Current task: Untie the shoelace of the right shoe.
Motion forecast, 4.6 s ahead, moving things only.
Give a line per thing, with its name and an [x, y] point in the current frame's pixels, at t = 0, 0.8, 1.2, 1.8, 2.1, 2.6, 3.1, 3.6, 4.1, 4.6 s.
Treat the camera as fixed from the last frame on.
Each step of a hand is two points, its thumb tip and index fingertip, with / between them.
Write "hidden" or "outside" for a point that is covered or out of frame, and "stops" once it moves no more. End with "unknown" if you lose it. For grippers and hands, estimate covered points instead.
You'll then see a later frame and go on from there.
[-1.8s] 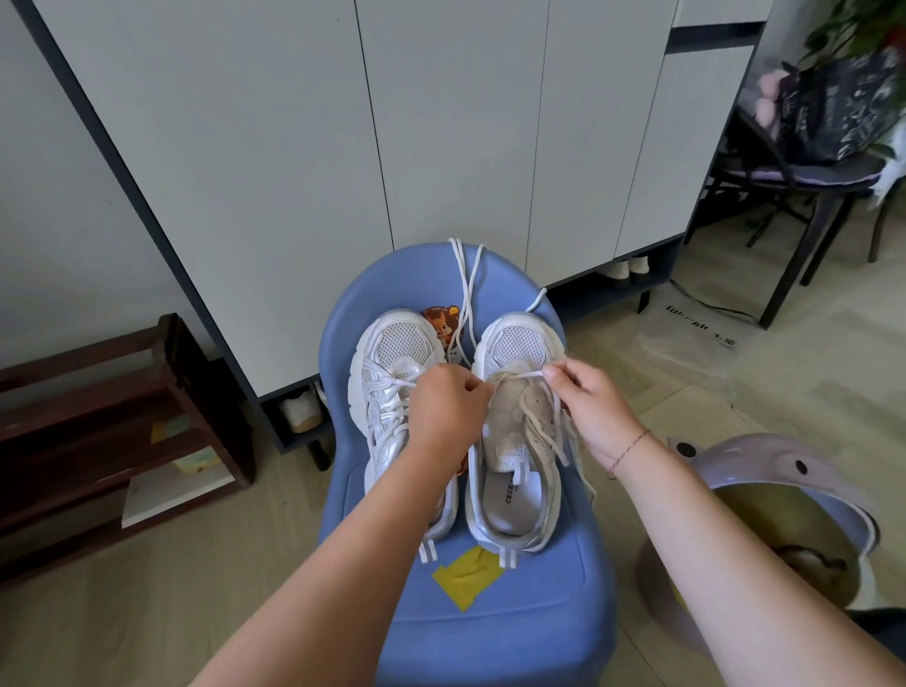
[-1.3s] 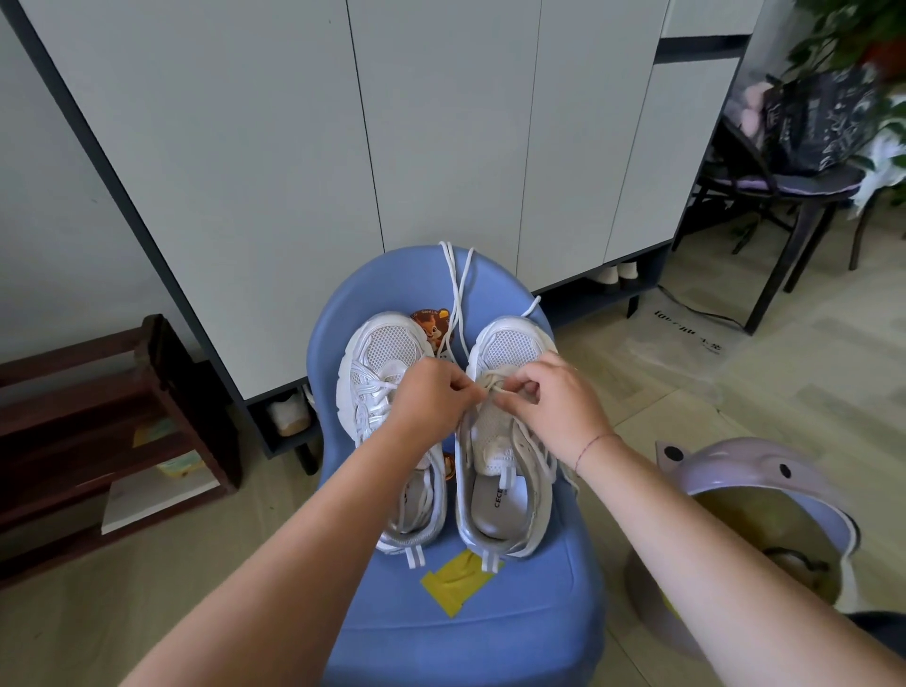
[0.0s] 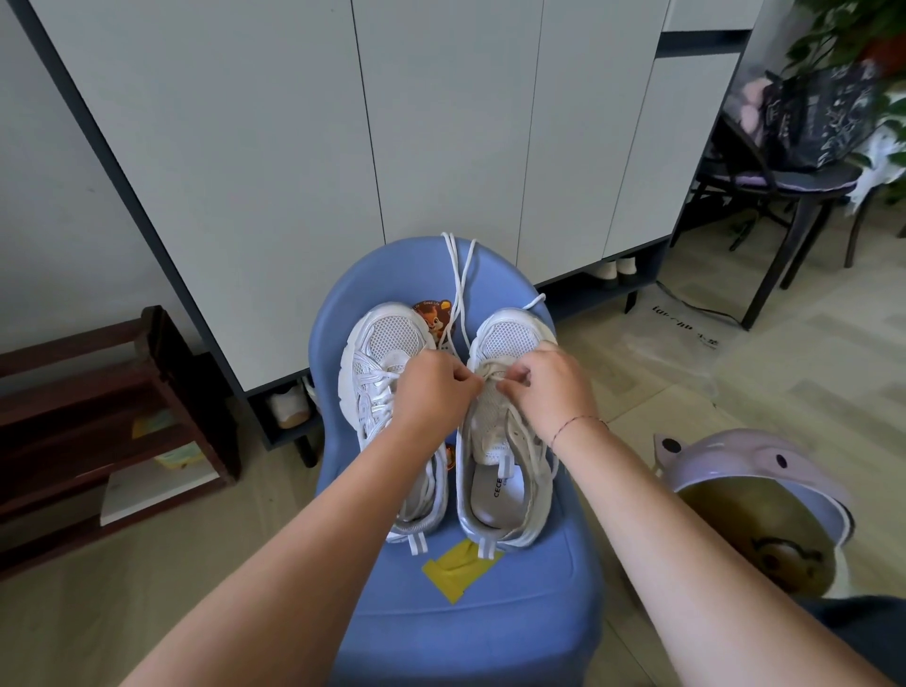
white shoelace: [503, 381] [533, 385] [517, 387] [599, 486] [544, 384] [590, 368] [542, 399] [555, 374] [541, 396] [540, 391]
right hand: [494, 372]/[504, 380] [524, 361]/[531, 359] [512, 371]/[515, 382] [593, 448]/[590, 455] [541, 368]/[550, 370] [607, 354]/[604, 365] [538, 367]/[552, 358] [559, 363]/[559, 368] [540, 370]/[549, 365] [541, 370]/[548, 379]

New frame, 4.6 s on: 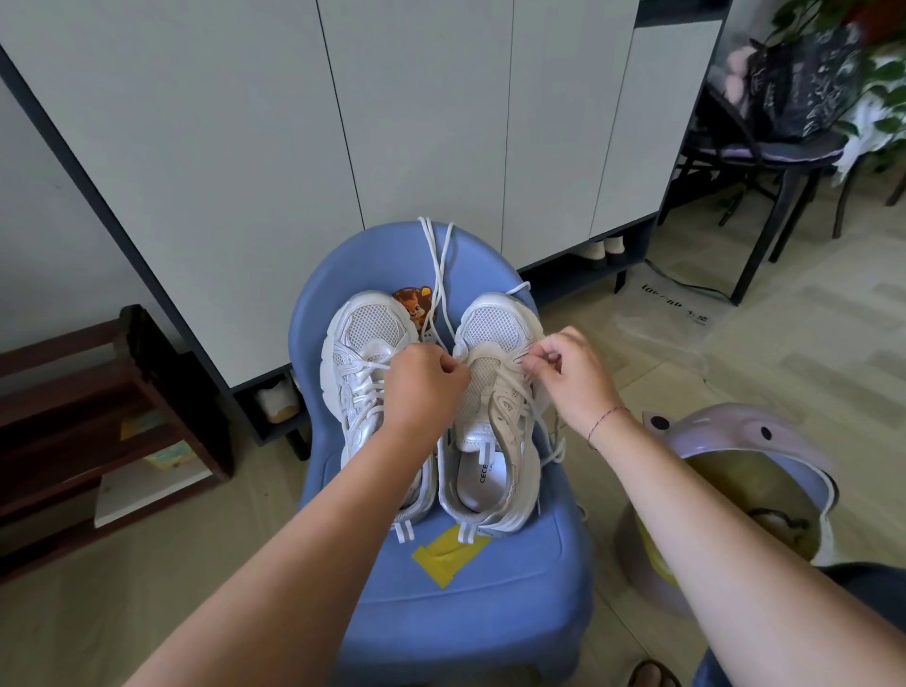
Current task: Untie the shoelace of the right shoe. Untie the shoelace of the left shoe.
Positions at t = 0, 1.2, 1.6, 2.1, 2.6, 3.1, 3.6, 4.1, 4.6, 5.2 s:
white shoelace: [524, 374] [515, 369] [562, 345] [510, 369] [602, 331] [503, 376] [567, 331] [648, 277] [583, 279] [573, 398]
left hand: [452, 366]/[443, 386] [519, 378]/[503, 413] [506, 386]/[509, 399] [500, 390]/[509, 396] [500, 391]/[511, 399] [493, 392]/[507, 403] [498, 387]/[506, 391] [494, 382]/[501, 389] [598, 410]/[598, 404] [578, 366]/[584, 381]
right hand: [524, 353]/[531, 361] [511, 363]/[519, 370] [570, 338]/[572, 348] [514, 364]/[517, 356] [626, 322]/[623, 327] [506, 362]/[522, 360] [572, 317]/[565, 323] [658, 266]/[648, 286] [612, 205]/[601, 203] [566, 437]/[562, 406]

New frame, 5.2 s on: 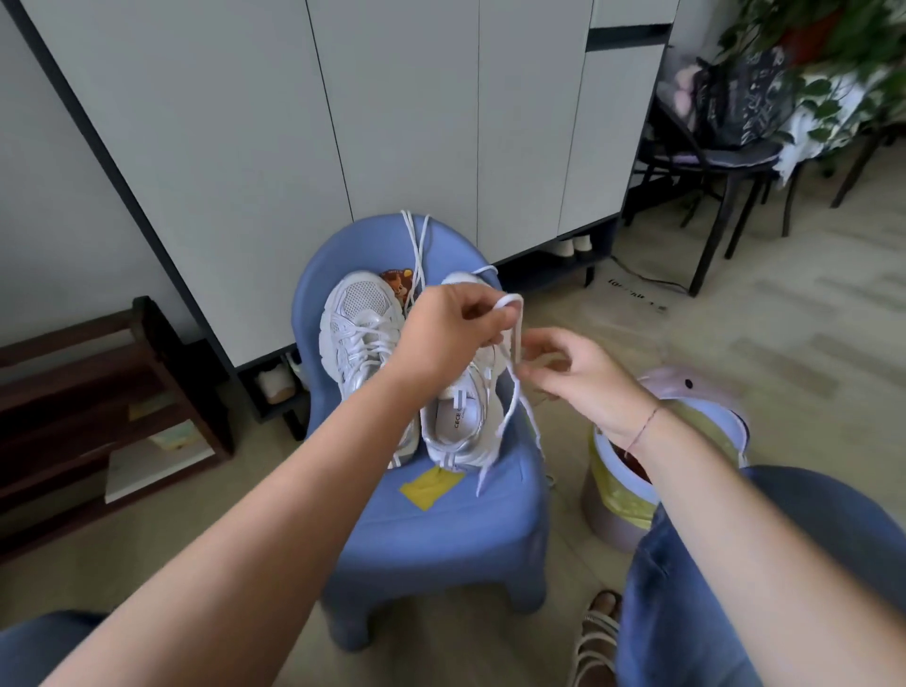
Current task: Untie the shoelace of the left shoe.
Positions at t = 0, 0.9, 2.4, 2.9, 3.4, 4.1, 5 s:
white shoelace: [515, 333] [515, 334] [506, 353] [540, 350] [518, 463] [491, 481] [514, 428]
left hand: [515, 305]/[518, 313] [546, 383]/[524, 373] [504, 382]/[485, 326] [473, 425]/[474, 433] [499, 433]/[504, 434] [472, 430]/[472, 430] [515, 449]/[515, 437]
right hand: [513, 366]/[511, 345] [505, 280]/[502, 276] [486, 336]/[486, 333] [558, 329]/[554, 329] [505, 451]/[513, 451] [486, 449]/[483, 450] [531, 402]/[520, 402]

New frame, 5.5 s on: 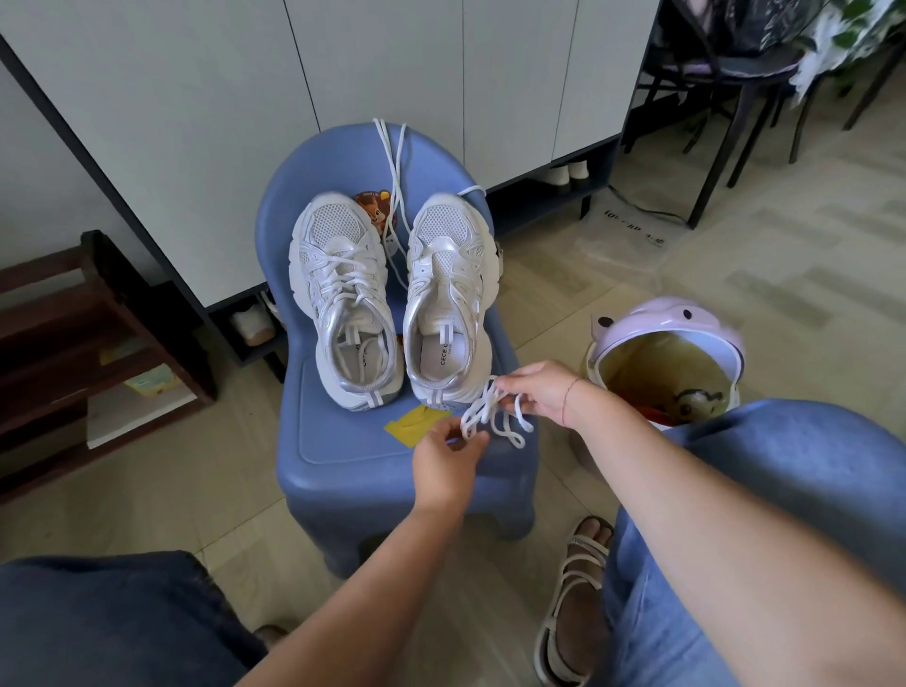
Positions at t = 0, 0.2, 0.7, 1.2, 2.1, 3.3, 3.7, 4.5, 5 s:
left hand: [481, 430]/[478, 429] [481, 429]/[461, 405] [473, 420]/[445, 402] [387, 362]/[391, 373] [339, 311]/[327, 289] stops
right hand: [492, 384]/[492, 389] [489, 381]/[497, 386] [504, 370]/[512, 382] [496, 290]/[495, 303] [391, 254]/[386, 267] [376, 259]/[378, 265] [367, 296]/[371, 291] [374, 246]/[371, 252] [366, 279]/[372, 281]

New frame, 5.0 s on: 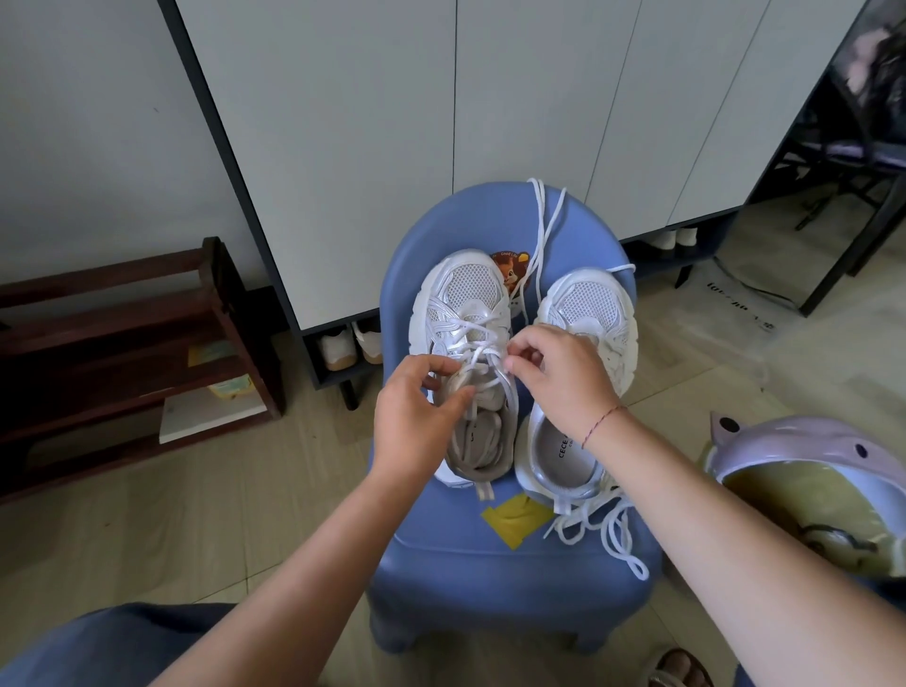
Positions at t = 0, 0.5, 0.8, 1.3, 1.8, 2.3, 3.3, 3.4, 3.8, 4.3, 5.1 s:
white shoelace: [484, 350] [496, 346] [489, 346] [493, 338] [495, 334] [482, 347] [486, 344] [485, 345] [454, 348] [480, 343] [463, 346]
right hand: [502, 354]/[507, 357] [513, 345]/[530, 365] [497, 353]/[503, 363] [499, 358]/[517, 370] [505, 334]/[514, 344] [505, 337]/[515, 312] [512, 332]/[513, 338] [511, 327]/[512, 333] [447, 362]/[465, 369] [491, 314]/[496, 321] [464, 354]/[466, 352]

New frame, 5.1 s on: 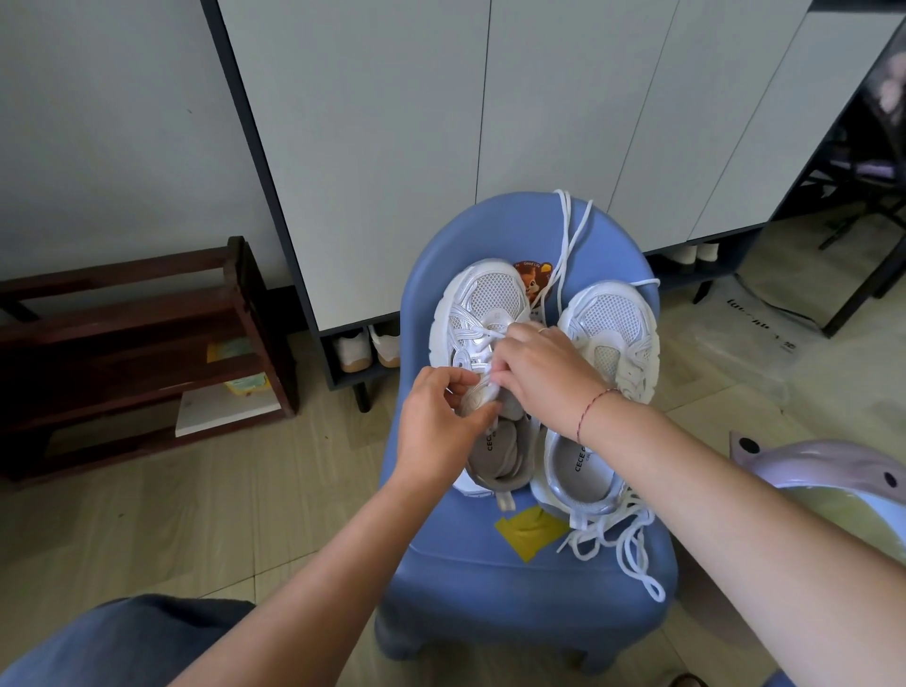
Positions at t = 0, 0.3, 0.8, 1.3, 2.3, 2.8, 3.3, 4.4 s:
white shoelace: [483, 354] [520, 349] [486, 353] [497, 357] [490, 360] [518, 342] [504, 362] [507, 364]
right hand: [484, 363]/[486, 361] [560, 296]/[560, 303] [488, 370]/[499, 372] [507, 350]/[517, 357] [495, 351]/[509, 360] [548, 303]/[555, 321] [515, 386]/[535, 392] [512, 329]/[517, 333]

